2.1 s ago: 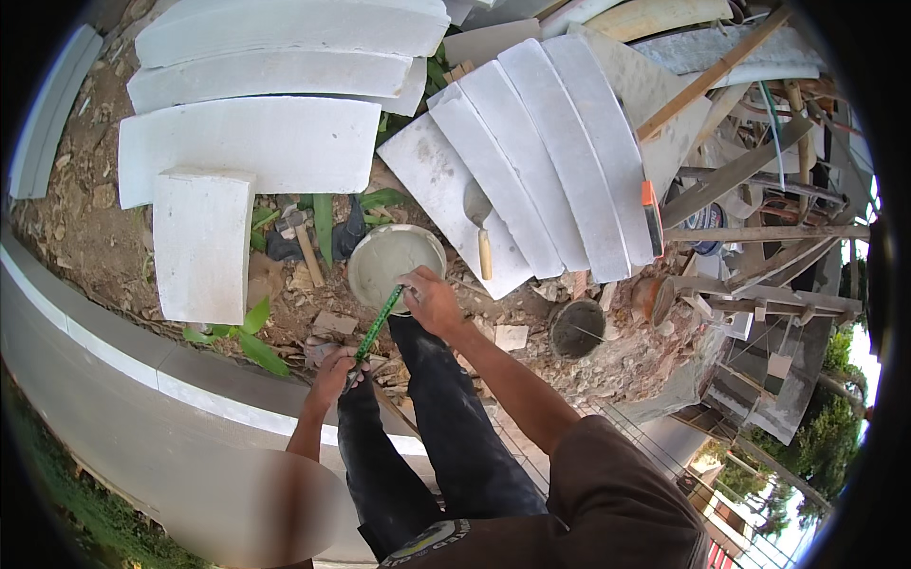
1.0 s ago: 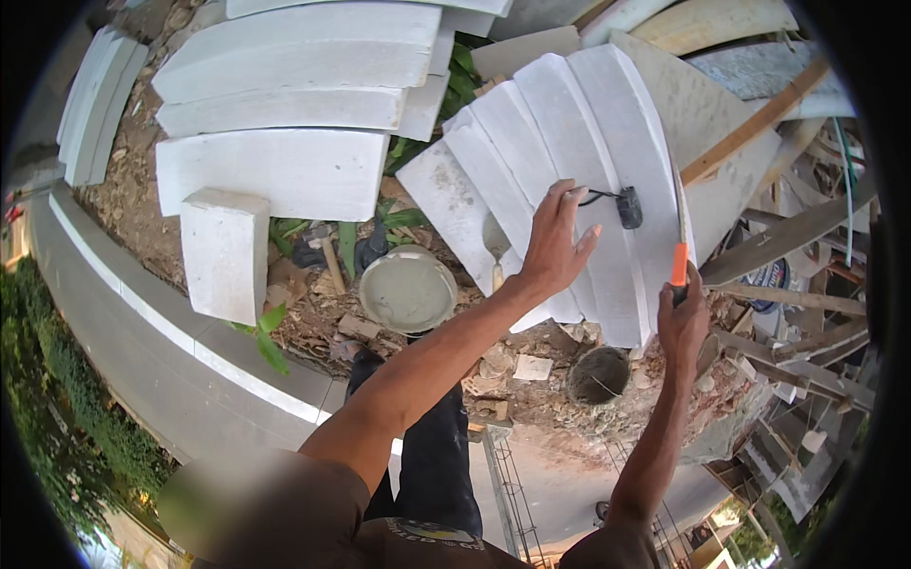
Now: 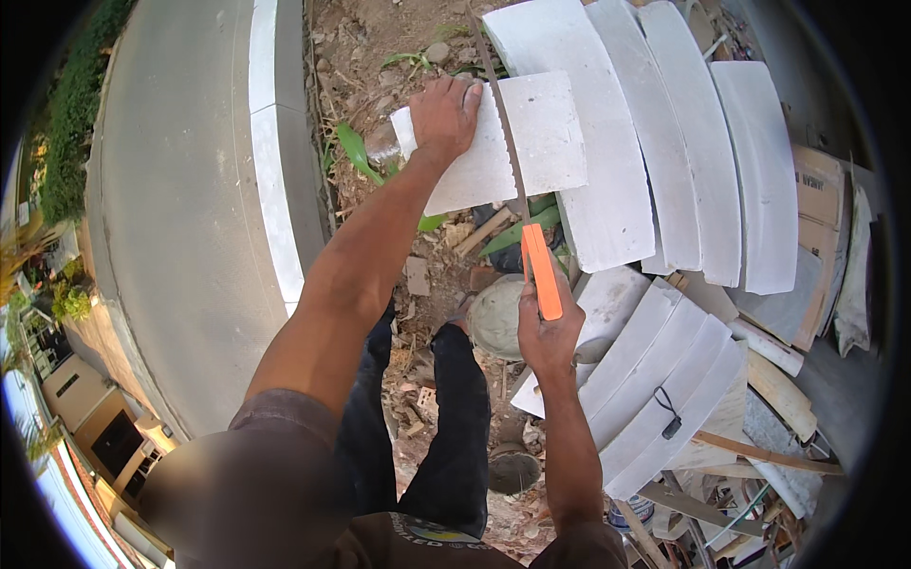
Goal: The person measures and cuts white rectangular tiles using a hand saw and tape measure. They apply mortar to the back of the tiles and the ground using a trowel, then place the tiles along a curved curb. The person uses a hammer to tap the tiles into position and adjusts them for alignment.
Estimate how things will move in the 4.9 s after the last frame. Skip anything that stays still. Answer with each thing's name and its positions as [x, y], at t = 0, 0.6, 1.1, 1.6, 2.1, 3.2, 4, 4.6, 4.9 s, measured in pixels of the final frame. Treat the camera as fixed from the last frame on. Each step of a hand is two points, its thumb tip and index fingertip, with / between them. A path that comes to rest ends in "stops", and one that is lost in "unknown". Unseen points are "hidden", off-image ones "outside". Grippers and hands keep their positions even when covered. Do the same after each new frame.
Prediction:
hand saw with orange handle: [514, 159] [498, 150] [488, 155] [486, 101] [500, 163] [494, 167] [487, 163] [496, 159] [497, 198]
left hand: [478, 90]/[467, 86] [480, 79]/[468, 79] [468, 73]/[467, 83] [471, 72]/[471, 86] [461, 73]/[461, 87] [453, 69]/[449, 83] [446, 75]/[438, 89] [445, 71]/[442, 79] [446, 70]/[440, 78]
right hand: [532, 295]/[549, 250] [515, 279]/[528, 234] [499, 289]/[514, 234] [501, 231]/[519, 182] [513, 311]/[532, 262] [495, 311]/[527, 261] [495, 305]/[522, 258] [479, 298]/[514, 254] [481, 339]/[509, 302]

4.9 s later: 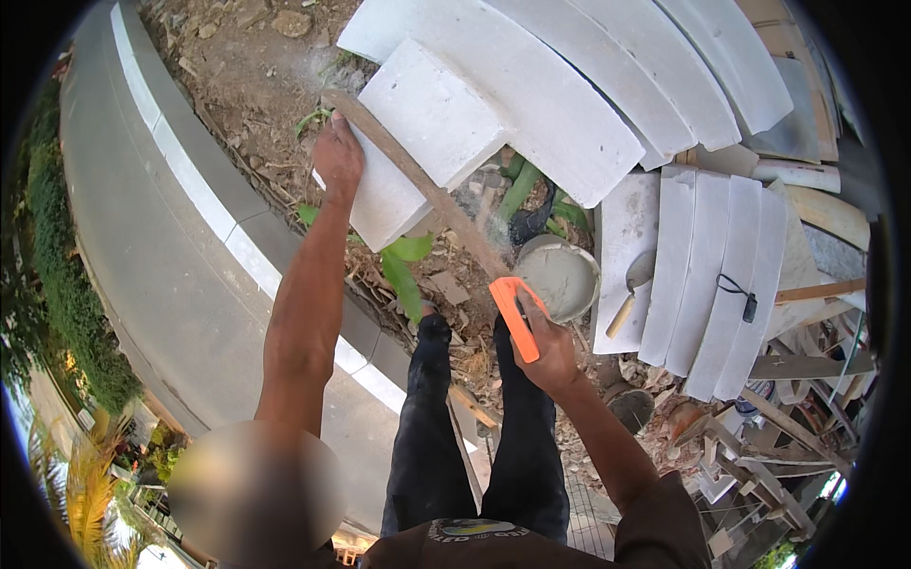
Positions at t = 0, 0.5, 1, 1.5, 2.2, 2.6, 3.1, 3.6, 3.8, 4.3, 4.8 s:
hand saw with orange handle: [447, 209] [385, 132] [425, 182] [411, 162] [719, 235] [717, 91] [704, 146] stops
short white rectangular block: [410, 142] [410, 142] [410, 142] [410, 142] [416, 149] [407, 149] [443, 176] [399, 119] [380, 138] [397, 163] [410, 157]
left hand: [340, 110]/[343, 116] [338, 110]/[343, 115] [337, 111]/[344, 121] [339, 111]/[343, 115] [376, 138]/[342, 108] [375, 144]/[361, 123] [421, 213]/[376, 140] [379, 179]/[325, 130] [358, 206]/[320, 173] [392, 205]/[344, 195] [389, 195]/[357, 206]
right hand: [518, 329]/[524, 285] [456, 246]/[460, 194] [498, 307]/[504, 253] [484, 274]/[490, 221] [696, 355]/[719, 331] [718, 199]/[730, 164] [670, 278]/[681, 251] [636, 346]/[645, 328] [714, 322]/[730, 311] [744, 291]/[747, 295] [751, 295]/[760, 294]

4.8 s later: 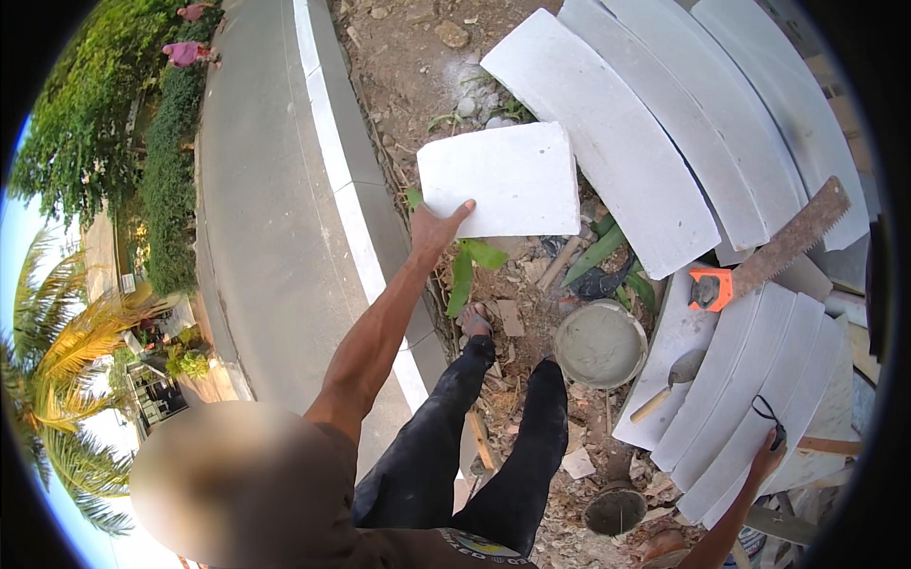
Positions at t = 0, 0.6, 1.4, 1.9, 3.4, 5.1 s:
black tape measure with green tape: [779, 438] [659, 371] [475, 287] [429, 271] [385, 213] [379, 226]
left hand: [473, 206]/[444, 208] [458, 221]/[428, 213] [483, 323]/[476, 268] [445, 292]/[456, 260] [420, 200]/[425, 203] [413, 206]/[413, 213]
right hand: [774, 429]/[783, 431] [669, 372]/[666, 365] [510, 287]/[512, 281] [460, 295]/[454, 284] [515, 178]/[516, 162] [525, 110]/[544, 107]

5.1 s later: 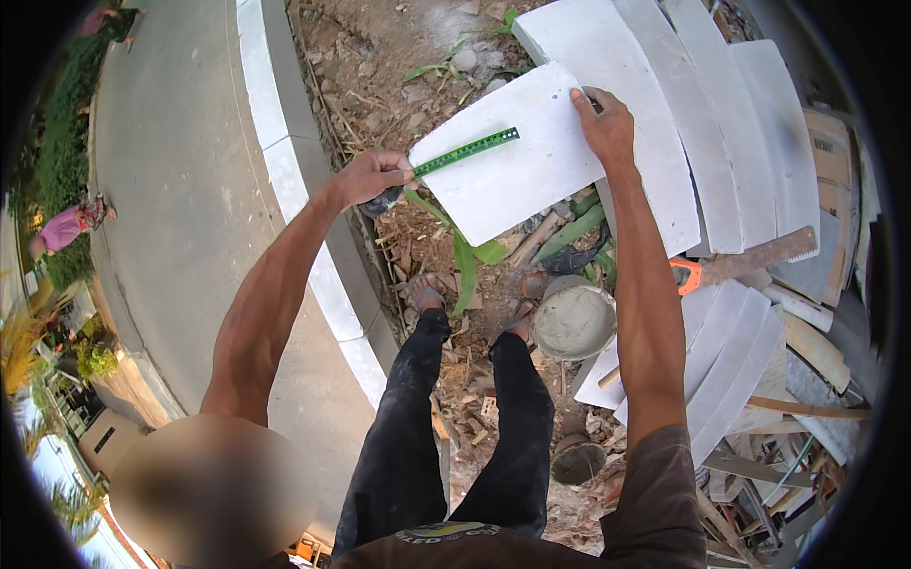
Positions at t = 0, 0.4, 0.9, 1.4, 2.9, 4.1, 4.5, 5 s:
black tape measure with green tape: [380, 201] [377, 206] [380, 203] [383, 202] [425, 265] [584, 261] [663, 140] [666, 156]
hand saw with orange handle: [744, 262] [744, 262] [744, 262] [744, 262] [744, 262] [744, 262] [744, 251] [770, 291]
left hand: [413, 174]/[411, 183] [411, 178]/[410, 187] [412, 177]/[413, 184] [414, 177]/[416, 183] [455, 241]/[454, 246] [598, 268]/[589, 262] [672, 150]/[668, 114] [478, 110]/[466, 91]
right hand: [573, 91]/[584, 92] [545, 152]/[551, 118] [513, 124]/[502, 102] [515, 122]/[508, 110] [553, 203]/[549, 188] [621, 315]/[637, 303] [637, 267]/[660, 257] [703, 347]/[694, 349]

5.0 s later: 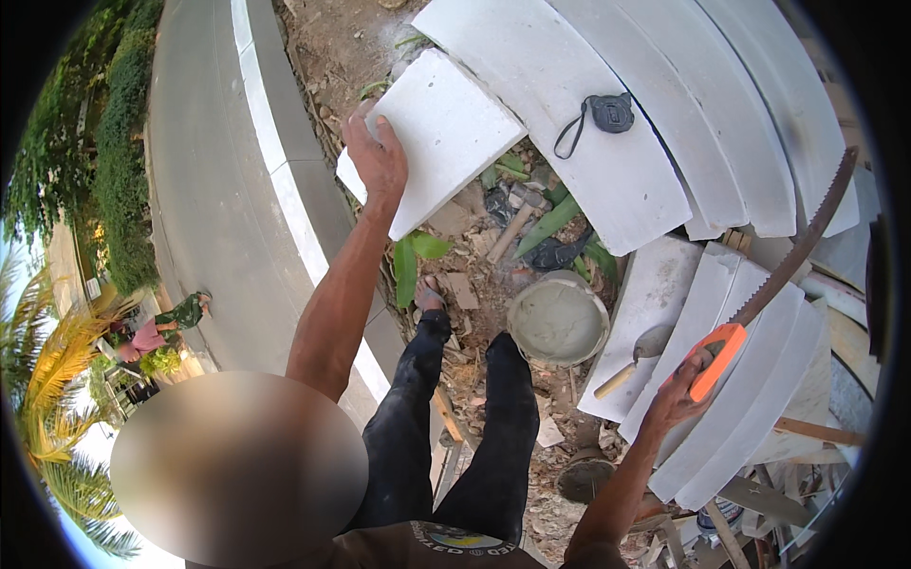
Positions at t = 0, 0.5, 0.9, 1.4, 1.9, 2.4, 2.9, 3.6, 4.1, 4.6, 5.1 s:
hand saw with orange handle: [781, 275] [380, 139] [385, 142] [388, 155] [389, 164] [402, 170] [429, 194] [410, 185] [383, 145] [417, 170] [430, 177]
left hand: [383, 118]/[372, 104] [396, 109]/[389, 109] [405, 107]/[397, 109] [403, 104]/[397, 106] [402, 105]/[394, 107] [391, 105]/[392, 106] [394, 107]/[389, 108] [376, 110]/[385, 117] [383, 107]/[391, 115] [377, 118]/[383, 122] [372, 112]/[377, 121]
right hand: [698, 357]/[689, 360] [498, 265]/[509, 249] [495, 256]/[502, 235] [498, 255]/[494, 206] [503, 255]/[494, 205] [515, 263]/[508, 214] [538, 300]/[536, 253] [517, 288]/[518, 237] [496, 255]/[502, 203] [513, 292]/[522, 244] [518, 302]/[528, 257]

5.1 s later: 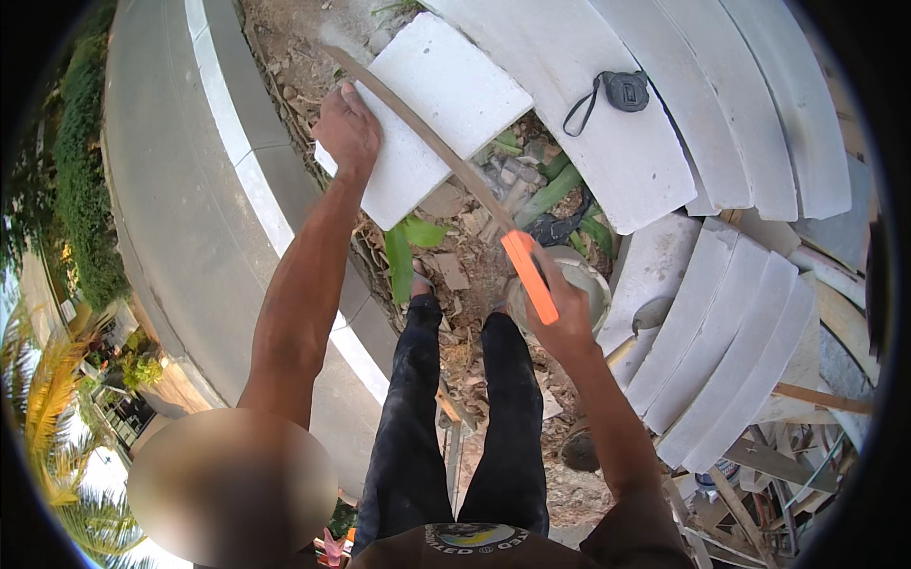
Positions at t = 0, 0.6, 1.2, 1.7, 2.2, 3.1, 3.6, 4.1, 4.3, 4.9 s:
hand saw with orange handle: [460, 168] [467, 188] [393, 100] [465, 134] [552, 178] [784, 386] [770, 399] stops
short white rectangular block: [423, 119] [423, 119] [423, 119] [423, 119] [423, 119] [422, 118] [423, 116] [451, 221] [452, 260] [421, 187]
left hand: [350, 86]/[354, 95] [352, 90]/[357, 101] [362, 87]/[364, 92] [348, 87]/[351, 92] [346, 79]/[340, 85] [338, 142]/[341, 144] [351, 127]/[348, 121] [378, 259]/[370, 244] [384, 310]/[384, 285] [360, 223]/[357, 209]
right hand: [530, 291]/[540, 243] [564, 316]/[566, 273] [495, 231]/[498, 178] [511, 267]/[517, 219] [520, 288]/[538, 243] [742, 418]/[767, 412] [467, 253]/[515, 225] [469, 265]/[488, 250] [462, 310]/[489, 283] [443, 225]/[462, 224]

